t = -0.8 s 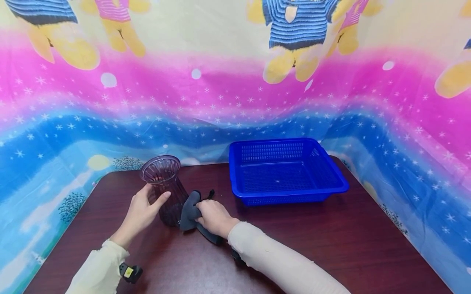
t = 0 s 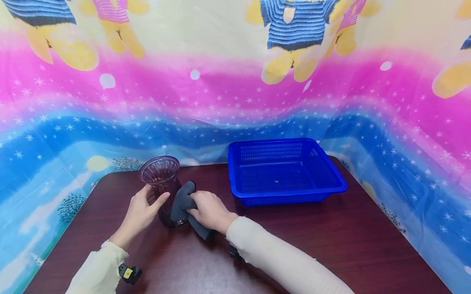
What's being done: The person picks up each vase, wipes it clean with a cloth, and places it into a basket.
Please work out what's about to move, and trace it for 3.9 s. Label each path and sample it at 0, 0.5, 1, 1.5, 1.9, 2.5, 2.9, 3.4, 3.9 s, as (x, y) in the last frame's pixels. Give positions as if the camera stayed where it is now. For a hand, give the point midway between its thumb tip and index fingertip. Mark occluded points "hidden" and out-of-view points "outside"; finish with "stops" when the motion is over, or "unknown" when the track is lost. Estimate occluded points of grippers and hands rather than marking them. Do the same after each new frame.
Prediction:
dark gray cloth: (186, 208) (181, 198) (181, 197) (184, 202) (187, 208) (191, 213) (194, 216) stops
right hand: (191, 208) (186, 198) (185, 197) (189, 203) (192, 208) (195, 214) (197, 219) stops

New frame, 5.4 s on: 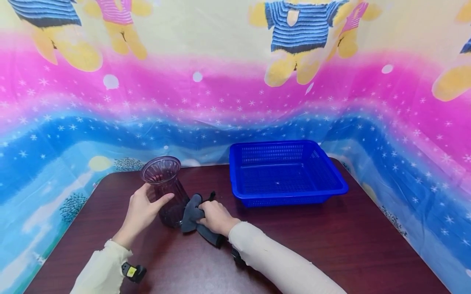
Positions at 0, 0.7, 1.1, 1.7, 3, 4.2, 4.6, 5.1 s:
dark gray cloth: (196, 218) (196, 218) (196, 218) (194, 216) (184, 197) (194, 215) (196, 218) (196, 218)
right hand: (199, 221) (200, 221) (200, 222) (198, 218) (188, 197) (199, 219) stops

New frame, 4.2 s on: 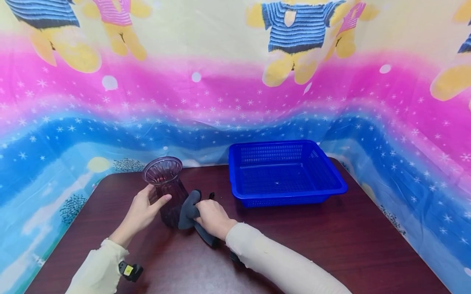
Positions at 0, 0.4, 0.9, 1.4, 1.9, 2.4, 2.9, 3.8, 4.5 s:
dark gray cloth: (193, 215) (195, 218) (195, 218) (195, 218) (194, 217) (189, 209) (185, 201) (185, 204) (192, 215)
right hand: (198, 219) (200, 222) (200, 222) (200, 222) (198, 219) (192, 210) (188, 201) (190, 204) (197, 217)

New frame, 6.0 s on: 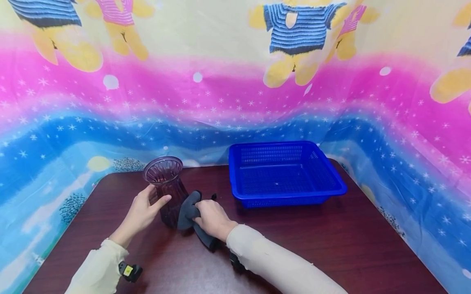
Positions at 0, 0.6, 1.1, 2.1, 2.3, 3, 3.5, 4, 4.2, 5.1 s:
dark gray cloth: (192, 216) (188, 208) (184, 202) (182, 199) (182, 200) (188, 210) (193, 217) (193, 217) (193, 217) (184, 202)
right hand: (196, 218) (191, 208) (188, 202) (185, 198) (186, 199) (194, 213) (199, 220) (198, 220) (197, 218) (188, 201)

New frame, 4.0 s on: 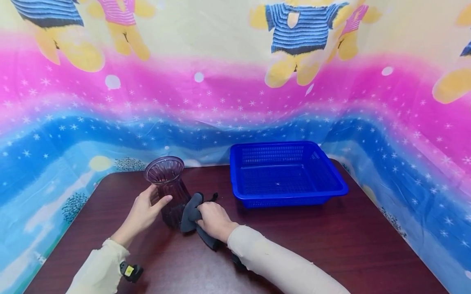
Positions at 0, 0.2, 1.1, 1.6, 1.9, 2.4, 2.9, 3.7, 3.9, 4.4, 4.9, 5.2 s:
dark gray cloth: (194, 217) (194, 217) (185, 202) (183, 199) (184, 201) (188, 208) (191, 214) (195, 219) stops
right hand: (199, 220) (198, 218) (189, 201) (187, 198) (188, 200) (193, 209) (197, 215) (200, 220) stops

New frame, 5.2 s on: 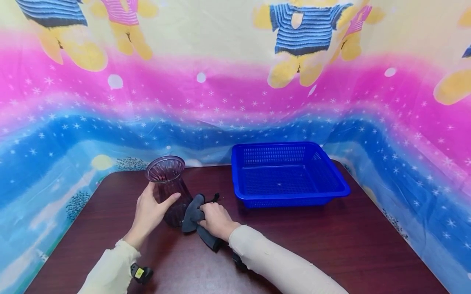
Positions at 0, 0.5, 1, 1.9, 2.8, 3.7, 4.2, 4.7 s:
dark gray cloth: (196, 219) (197, 219) (197, 219) (196, 219) (193, 215) (185, 202) (184, 199) (188, 206)
right hand: (201, 221) (201, 221) (201, 221) (201, 222) (198, 217) (188, 200) (187, 198) (193, 206)

